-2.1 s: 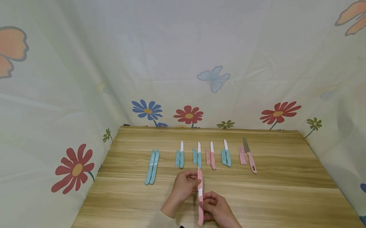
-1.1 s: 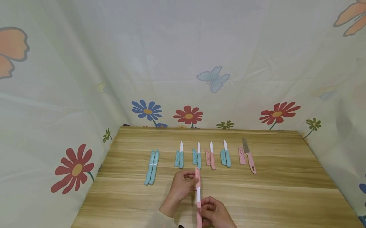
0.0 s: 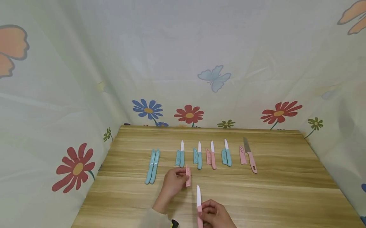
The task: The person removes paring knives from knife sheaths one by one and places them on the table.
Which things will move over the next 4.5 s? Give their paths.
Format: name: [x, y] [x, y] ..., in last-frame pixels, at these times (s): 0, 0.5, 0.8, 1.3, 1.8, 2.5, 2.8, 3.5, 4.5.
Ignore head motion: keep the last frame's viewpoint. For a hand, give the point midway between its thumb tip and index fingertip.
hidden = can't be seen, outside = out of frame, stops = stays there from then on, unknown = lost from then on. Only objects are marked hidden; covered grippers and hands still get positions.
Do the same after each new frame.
pink paring knife with white blade: [199, 208] [199, 208] [200, 208] [199, 208] [200, 205] [197, 192] [195, 187] [192, 180] [190, 178]
pink knife sheath: [188, 177] [186, 180] [186, 181] [185, 180] [185, 180] [186, 181] stops
right hand: [201, 209] [201, 209] [201, 209] [201, 209] [202, 205] [200, 188] [198, 184] [195, 177] [195, 176]

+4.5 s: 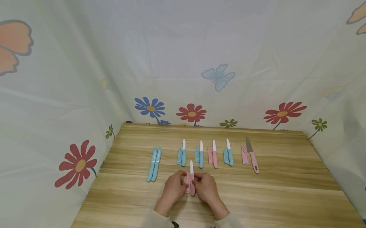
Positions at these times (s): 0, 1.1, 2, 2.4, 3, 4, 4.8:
blue paring knife with white blade: [156, 171] [156, 171] [156, 171] [156, 171] [156, 171] [163, 171] [163, 173]
left hand: [190, 177] [189, 177] [173, 167] [169, 166] [168, 167] [165, 166] [162, 167]
right hand: [196, 175] [197, 174] [199, 174] [198, 174] [180, 173] [165, 168] [169, 169]

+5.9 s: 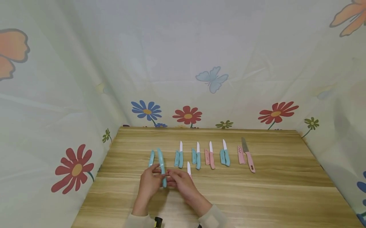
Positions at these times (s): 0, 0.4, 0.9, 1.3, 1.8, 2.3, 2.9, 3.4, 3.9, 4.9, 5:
blue paring knife with white blade: [164, 175] [168, 176] [174, 178] [180, 179] [186, 182] [192, 185] [198, 188] [204, 190] [206, 191] stops
blue knife sheath: [161, 158] [166, 157] [172, 158] [179, 160] [185, 163] [191, 164] [198, 166] [203, 168] stops
left hand: [166, 167] [170, 169] [177, 170] [182, 172] [189, 175] [195, 178] [200, 180] [206, 183] [208, 183] stops
right hand: [172, 170] [174, 171] [179, 171] [184, 171] [189, 174] [195, 177] [201, 179] [207, 182] stops

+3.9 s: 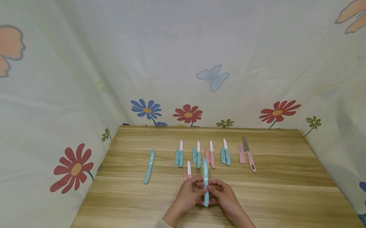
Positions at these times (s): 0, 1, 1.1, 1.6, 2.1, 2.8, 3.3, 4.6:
left hand: [208, 183] [209, 185] [209, 186] [204, 177] [207, 171] [207, 170] stops
right hand: [209, 183] [209, 184] [209, 184] [208, 185] [209, 186] [209, 186] [209, 187] [208, 192]

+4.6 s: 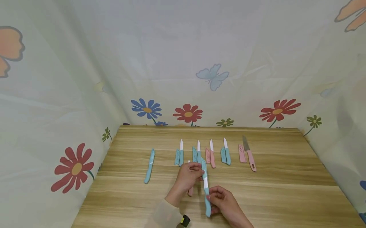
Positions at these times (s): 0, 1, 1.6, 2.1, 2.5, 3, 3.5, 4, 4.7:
blue paring knife with white blade: [207, 196] [207, 200] [211, 197] [213, 191] [211, 187] [209, 184] [209, 182] stops
blue knife sheath: [204, 169] [202, 168] [200, 167] [201, 171] [202, 174] [202, 178] [202, 181] stops
left hand: [206, 167] [204, 165] [201, 164] [203, 168] [203, 171] [204, 173] [203, 181] stops
right hand: [209, 192] [209, 198] [213, 196] [214, 188] [213, 184] [211, 180] [211, 177] stops

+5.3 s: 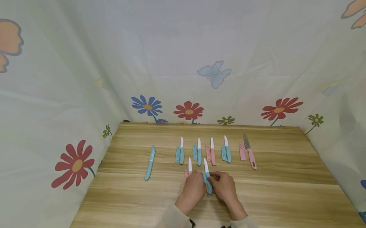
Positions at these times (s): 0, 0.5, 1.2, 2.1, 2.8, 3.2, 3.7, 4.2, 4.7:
left hand: [205, 180] [204, 182] [205, 181] [206, 182] [200, 174] [189, 172] [178, 171] [167, 167] [155, 164]
right hand: [211, 173] [211, 174] [211, 174] [212, 173] [208, 172] [193, 175] [181, 176] [173, 171] [164, 170]

